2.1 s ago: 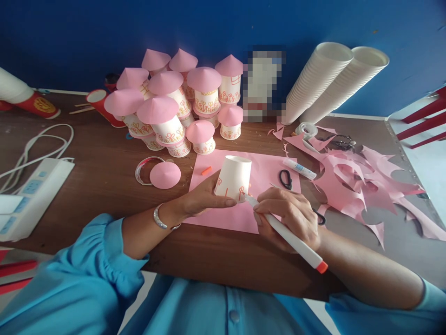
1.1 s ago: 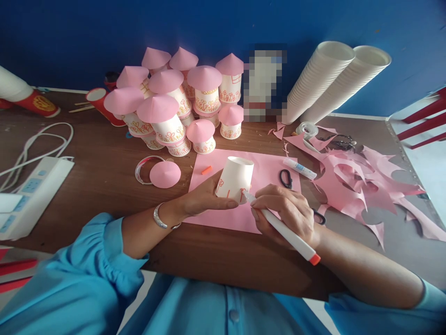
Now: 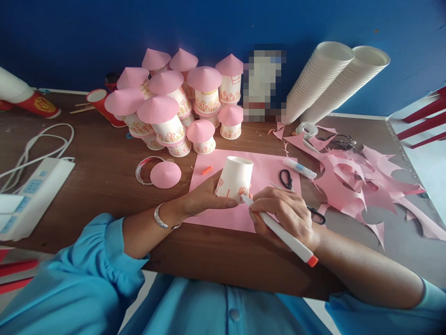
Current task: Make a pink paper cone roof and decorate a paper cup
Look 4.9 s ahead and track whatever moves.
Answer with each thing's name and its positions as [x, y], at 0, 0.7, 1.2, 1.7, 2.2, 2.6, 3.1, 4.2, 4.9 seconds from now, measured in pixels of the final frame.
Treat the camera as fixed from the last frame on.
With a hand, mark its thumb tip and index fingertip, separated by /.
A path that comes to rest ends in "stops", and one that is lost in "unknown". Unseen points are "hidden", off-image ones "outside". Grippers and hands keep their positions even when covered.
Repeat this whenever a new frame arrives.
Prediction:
left hand: [241, 205]/[244, 184] [236, 202]/[242, 186] [239, 206]/[246, 181] [237, 202]/[248, 183] [231, 195]/[242, 179] [236, 201]/[247, 183] [235, 199]/[246, 186] [240, 205]/[245, 190] [240, 205]/[244, 190]
right hand: [255, 207]/[250, 213] [261, 207]/[259, 212] [253, 212]/[250, 213] [259, 207]/[256, 210] [258, 209]/[256, 213] [254, 215]/[252, 218] [258, 209]/[256, 213] stops

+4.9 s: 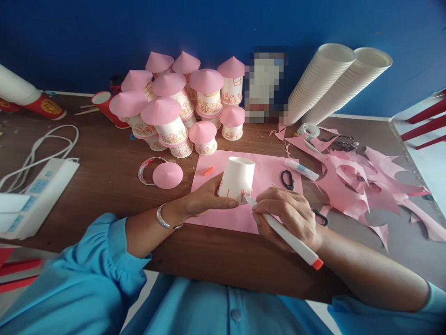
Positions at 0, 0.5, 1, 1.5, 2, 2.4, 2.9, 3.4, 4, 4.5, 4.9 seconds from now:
white marker with red end: [283, 232] [283, 230] [283, 231] [286, 230] [284, 229] [286, 229] [283, 231] [281, 232] [283, 233] [286, 230] [281, 195]
left hand: [242, 206]/[246, 191] [244, 208]/[246, 192] [243, 208]/[245, 191] [242, 207]/[247, 188] [242, 206]/[246, 190] [240, 206]/[247, 188] [242, 204]/[247, 190] [239, 195]/[247, 182] [239, 202]/[247, 185] [238, 201]/[247, 186] [243, 202]/[243, 178]
right hand: [258, 207]/[255, 214] [258, 207]/[254, 211] [259, 207]/[256, 213] [261, 203]/[256, 209] [260, 204]/[256, 211] [262, 202]/[257, 209] [259, 206]/[254, 212] [256, 212]/[253, 215] [257, 214]/[254, 217] [260, 211]/[255, 211] [266, 188]/[259, 179]

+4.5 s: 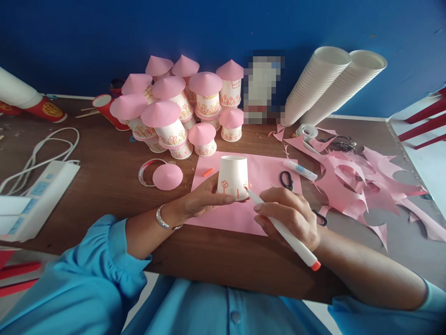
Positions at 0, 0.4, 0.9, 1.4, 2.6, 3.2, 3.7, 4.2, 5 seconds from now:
white paper cup with flower drawings: [233, 178] [234, 176] [237, 185] stops
white marker with red end: [284, 230] [280, 196] [284, 172] [295, 188] [270, 158] [259, 161] [260, 152] [258, 155] [258, 155]
red marker cap: [208, 172] [208, 172] [208, 173] [209, 173] [239, 154] [238, 159] [241, 151] [239, 154] [239, 154]
left hand: [238, 201]/[246, 187] [242, 203]/[242, 179] [240, 209]/[242, 170] [212, 172]/[207, 174] [244, 158]/[240, 155] [242, 161]/[244, 161] [242, 153]/[243, 152] [236, 151]/[244, 148] [243, 143]/[243, 135]
right hand: [259, 212]/[254, 211] [264, 188]/[257, 180] [269, 172]/[269, 153] [273, 172]/[267, 159] [269, 156]/[260, 156] [293, 152]/[297, 160] [312, 148]/[311, 150] unknown

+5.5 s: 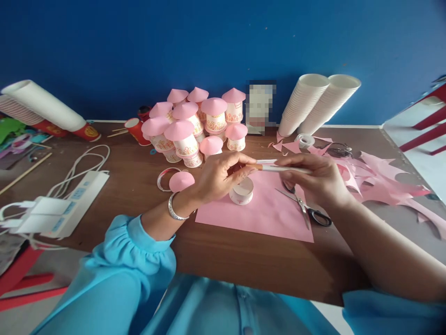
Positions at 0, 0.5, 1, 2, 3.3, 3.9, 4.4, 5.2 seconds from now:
white paper cup with flower drawings: [242, 191] [242, 191] [242, 191] [237, 180] [235, 180] [233, 174] [232, 177] [235, 178]
white marker with orange end: [282, 168] [296, 153] [276, 168] [262, 176] [266, 198] [278, 183] [276, 191] [274, 202]
orange marker cap: [255, 167] [177, 164] [205, 177] stops
left hand: [254, 168]/[255, 165] [188, 166]/[189, 168] [204, 181]/[208, 174] [239, 176]/[249, 173] [248, 204]/[245, 171] [236, 191]/[239, 174] [238, 195]/[238, 172] [244, 197]/[241, 171]
right hand: [278, 172]/[273, 165] [301, 156]/[293, 161] [268, 180]/[269, 167] [253, 196]/[250, 179] [259, 204]/[252, 203] [259, 182]/[258, 179] [254, 188]/[253, 183] [251, 192]/[252, 194]

